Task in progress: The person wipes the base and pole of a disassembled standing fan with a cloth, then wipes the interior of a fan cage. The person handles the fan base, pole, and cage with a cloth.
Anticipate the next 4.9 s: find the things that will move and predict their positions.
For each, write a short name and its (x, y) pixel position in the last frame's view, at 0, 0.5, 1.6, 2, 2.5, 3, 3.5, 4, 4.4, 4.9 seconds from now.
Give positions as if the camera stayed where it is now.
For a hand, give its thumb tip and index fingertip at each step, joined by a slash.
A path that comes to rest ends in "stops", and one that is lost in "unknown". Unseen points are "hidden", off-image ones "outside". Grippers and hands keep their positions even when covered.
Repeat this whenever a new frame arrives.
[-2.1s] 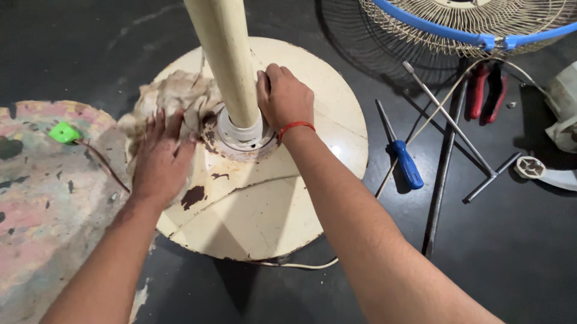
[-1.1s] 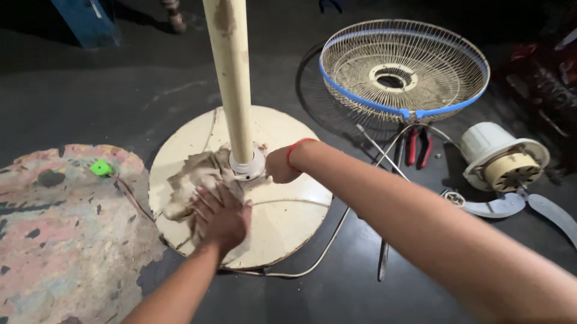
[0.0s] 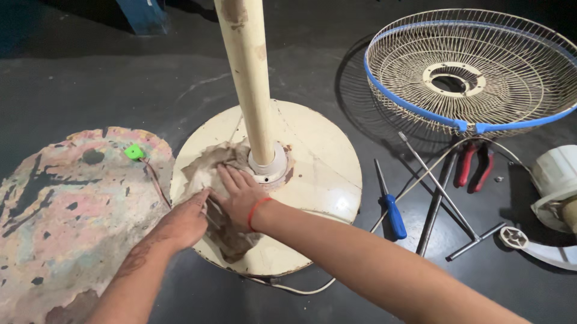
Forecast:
dirty beige cloth: (221, 193) (200, 211) (333, 165) (291, 174) (337, 140) (331, 160) (338, 158) (300, 107) stops
left hand: (200, 213)/(206, 189) (188, 215)/(186, 189) (234, 219)/(243, 187) (230, 211)/(241, 184) (224, 210)/(242, 179) (228, 208)/(241, 181) (235, 204)/(245, 176) (244, 201)/(244, 195) (248, 191)/(248, 188) (250, 190)/(246, 189)
right hand: (231, 213)/(213, 187) (210, 240)/(189, 218) (354, 167)/(337, 157) (301, 210)/(286, 183) (346, 156)/(331, 141) (358, 175)/(335, 168) (359, 166)/(344, 164) (304, 126)/(285, 111) (297, 111)/(288, 101) (306, 116)/(283, 101)

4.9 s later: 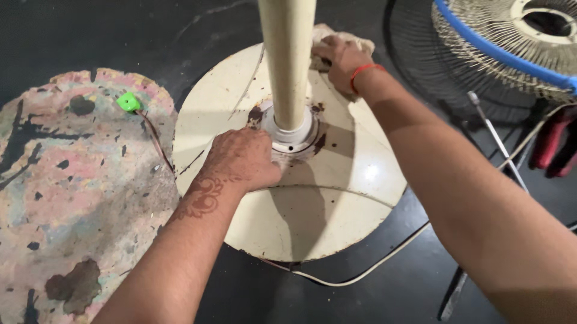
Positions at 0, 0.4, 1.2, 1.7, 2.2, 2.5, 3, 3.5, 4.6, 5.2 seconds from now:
dirty beige cloth: (337, 50) (339, 85) (411, 96) (341, 99) (235, 76) (250, 63) (339, 62) (383, 124) (254, 198) (206, 203)
left hand: (265, 165)/(260, 161) (260, 172)/(260, 163) (258, 179)/(258, 168) (263, 172)/(258, 161) (265, 164)/(265, 160) (263, 157)/(261, 151) (277, 164)/(266, 150) (271, 192)/(261, 160) (191, 204)/(209, 180) (166, 183)/(174, 161)
right hand: (342, 69)/(313, 46) (359, 112)/(336, 93) (433, 94)/(439, 80) (329, 108)/(316, 88) (241, 93)/(235, 80) (246, 70)/(242, 55) (315, 64)/(319, 52) (384, 144)/(378, 127) (284, 216)/(250, 196) (238, 247)/(191, 228)

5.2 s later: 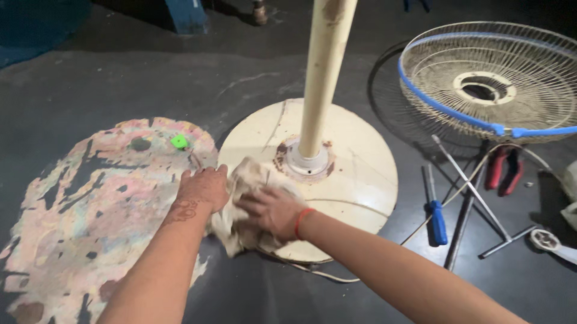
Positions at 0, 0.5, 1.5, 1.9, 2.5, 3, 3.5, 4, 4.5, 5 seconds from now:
dirty beige cloth: (250, 205) (352, 218) (262, 200) (262, 190) (263, 134) (271, 116) (263, 109) (257, 105) (232, 148) (228, 192)
left hand: (219, 189)/(222, 175) (255, 189)/(270, 168) (239, 181)/(238, 177) (296, 194)/(262, 163) (274, 144)/(278, 123) (317, 109)/(317, 100) (297, 90)/(299, 86) (275, 104)/(261, 91) (246, 147)/(233, 132) (258, 195)/(220, 175)
right hand: (275, 240)/(238, 226) (365, 221)/(361, 221) (319, 149)/(331, 137) (289, 116)/(312, 97) (294, 98)/(300, 95) (296, 97)/(304, 92) (301, 99)/(308, 83) (300, 97)/(304, 85) (298, 101)/(304, 98) (311, 138)/(320, 128)

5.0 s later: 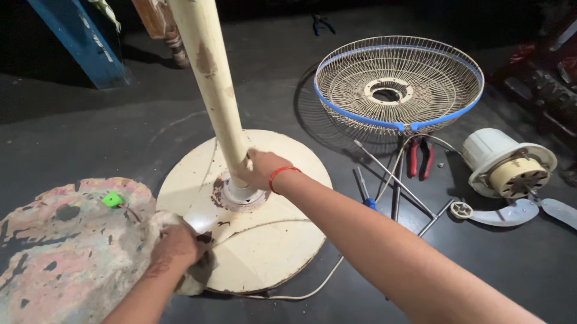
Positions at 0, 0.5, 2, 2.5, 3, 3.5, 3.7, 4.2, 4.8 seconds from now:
dirty beige cloth: (176, 245) (310, 245) (267, 217) (227, 240) (206, 273) (312, 234) (376, 186) (279, 205) (294, 168)
left hand: (208, 240)/(165, 230) (304, 237)/(305, 229) (201, 238)/(219, 209) (198, 210)/(204, 197) (201, 214)/(204, 204) (205, 220)/(209, 210) (208, 217)/(217, 204) (225, 216)/(230, 208) (249, 220)/(238, 194)
right hand: (239, 175)/(249, 162) (303, 181)/(309, 172) (294, 230)/(268, 206) (236, 262)/(219, 223) (226, 300)/(187, 289) (332, 226)/(315, 228) (325, 188)/(320, 184) (297, 236)/(270, 200) (303, 194)/(290, 169)

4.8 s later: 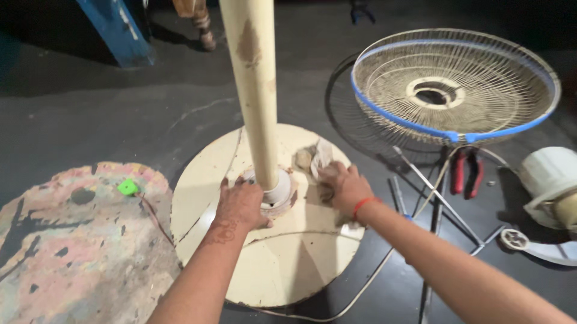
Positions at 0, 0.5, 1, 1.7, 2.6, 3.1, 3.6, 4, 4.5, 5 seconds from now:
dirty beige cloth: (323, 171) (306, 138) (306, 131) (342, 150) (255, 124) (220, 133) (256, 119) (295, 136) (355, 188) (278, 215)
left hand: (268, 226)/(260, 194) (269, 214)/(263, 193) (257, 203)/(261, 194) (274, 220)/(264, 188) (272, 208)/(263, 187) (258, 193)/(262, 186) (260, 195)/(264, 188) (273, 216)/(264, 191) (266, 224)/(251, 184) (198, 242)/(200, 215)
right hand: (330, 201)/(318, 171) (306, 146)/(294, 136) (317, 149)/(297, 124) (348, 183)/(340, 152) (272, 149)/(267, 138) (234, 136)/(227, 128) (263, 123)/(264, 117) (309, 149)/(297, 141) (364, 209)/(354, 184) (301, 258)/(285, 220)

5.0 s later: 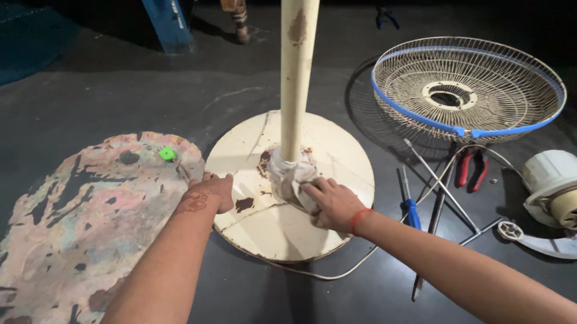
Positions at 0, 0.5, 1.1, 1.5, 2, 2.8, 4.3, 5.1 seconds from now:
dirty beige cloth: (298, 183) (233, 217) (311, 229) (372, 211) (250, 177) (252, 141) (244, 117) (204, 179)
left hand: (226, 201)/(227, 180) (205, 197)/(210, 185) (217, 193)/(225, 180) (224, 187)/(232, 174) (218, 187)/(222, 180) (263, 158)/(263, 141) (254, 123)/(250, 109) (217, 187)/(207, 178)
right hand: (315, 221)/(303, 188) (232, 227)/(222, 204) (321, 233)/(305, 231) (348, 198)/(340, 197) (299, 161)/(310, 154) (278, 124)/(286, 114) (282, 124)/(287, 118) (277, 127)/(300, 142)

